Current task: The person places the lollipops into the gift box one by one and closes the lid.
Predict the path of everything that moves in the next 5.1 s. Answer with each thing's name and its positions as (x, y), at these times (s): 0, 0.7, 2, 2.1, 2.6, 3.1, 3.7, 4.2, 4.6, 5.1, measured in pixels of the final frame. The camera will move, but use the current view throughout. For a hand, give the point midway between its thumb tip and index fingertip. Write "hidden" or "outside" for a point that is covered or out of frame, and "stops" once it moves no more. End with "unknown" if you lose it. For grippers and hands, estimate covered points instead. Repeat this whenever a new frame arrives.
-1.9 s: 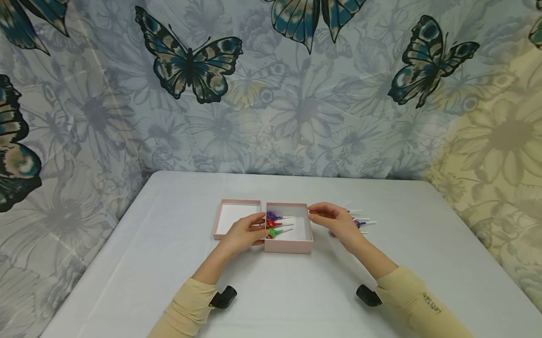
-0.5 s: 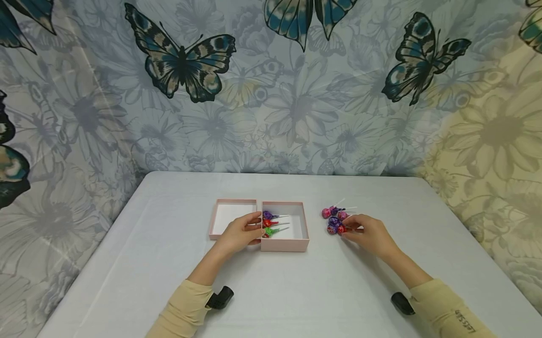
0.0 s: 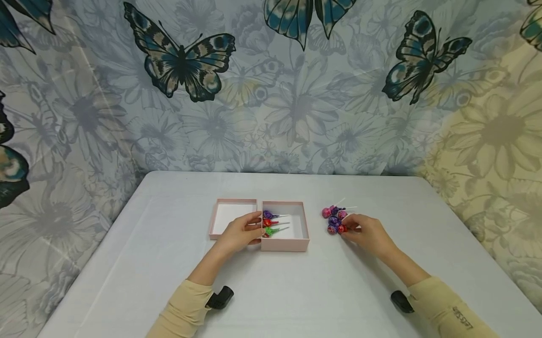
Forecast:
red lollipop: (341, 229) (340, 228) (315, 208) (309, 208) (292, 214) (279, 224) (269, 235) (268, 236) hidden hidden
right hand: (351, 230) (351, 230) (324, 209) (319, 208) (301, 214) (287, 225) (278, 237) (274, 239) stops

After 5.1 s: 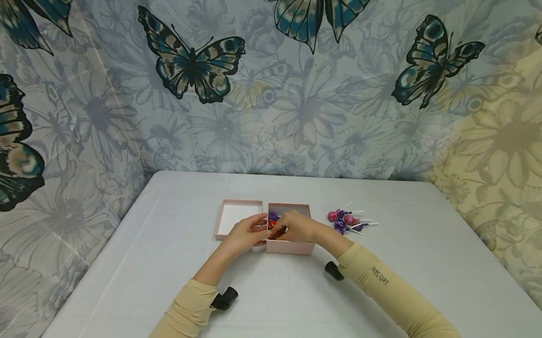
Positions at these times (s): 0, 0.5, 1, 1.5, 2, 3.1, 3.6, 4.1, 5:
purple and pink lollipop: (338, 233) (338, 233) (338, 233) (338, 233) (338, 233) (338, 233) (339, 232) (338, 232) (331, 223)
right hand: (279, 242) (279, 241) (285, 233) (299, 218) (315, 215) (353, 223) (349, 233) (347, 235) (340, 225)

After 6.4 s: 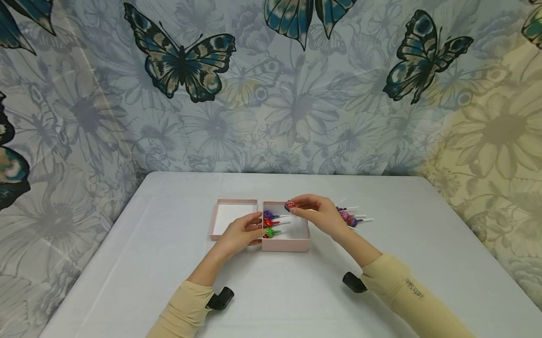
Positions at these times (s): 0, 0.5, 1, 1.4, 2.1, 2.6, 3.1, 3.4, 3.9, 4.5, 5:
purple and pink lollipop: (290, 206) (279, 214) (277, 218) stops
right hand: (298, 207) (286, 215) (284, 218) (283, 219) (285, 220) (289, 214) (298, 207) (305, 206) (326, 209) (344, 213) (347, 218)

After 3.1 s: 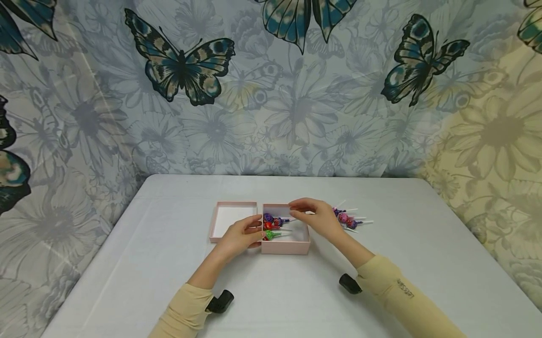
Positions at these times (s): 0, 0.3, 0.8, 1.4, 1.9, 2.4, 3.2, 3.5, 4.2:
purple lollipop: (333, 223) (333, 223) (333, 223) (333, 223) (333, 223) (334, 223) (328, 216) (323, 210) (318, 202)
right hand: (297, 209) (304, 208) (325, 211) (343, 215) (346, 220) (342, 224) (337, 218) (332, 212) (327, 203)

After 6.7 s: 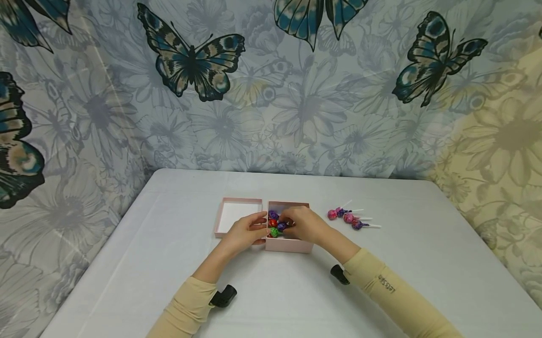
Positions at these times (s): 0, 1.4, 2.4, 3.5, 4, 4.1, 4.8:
right hand: (288, 229) (289, 231) (298, 212) (328, 213) (350, 215) (355, 215) (370, 215)

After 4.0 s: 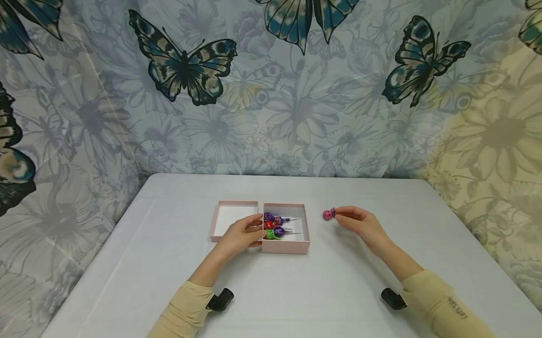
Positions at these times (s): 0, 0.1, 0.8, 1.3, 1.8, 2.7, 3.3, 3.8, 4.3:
purple and pink lollipop: (351, 224) (351, 224) (351, 224) (352, 223) (351, 223) (343, 219) (336, 212) (323, 203) (303, 200)
right hand: (344, 214) (349, 214) (363, 214) (360, 222) (360, 224) (351, 222) (345, 211) (332, 204) (312, 200)

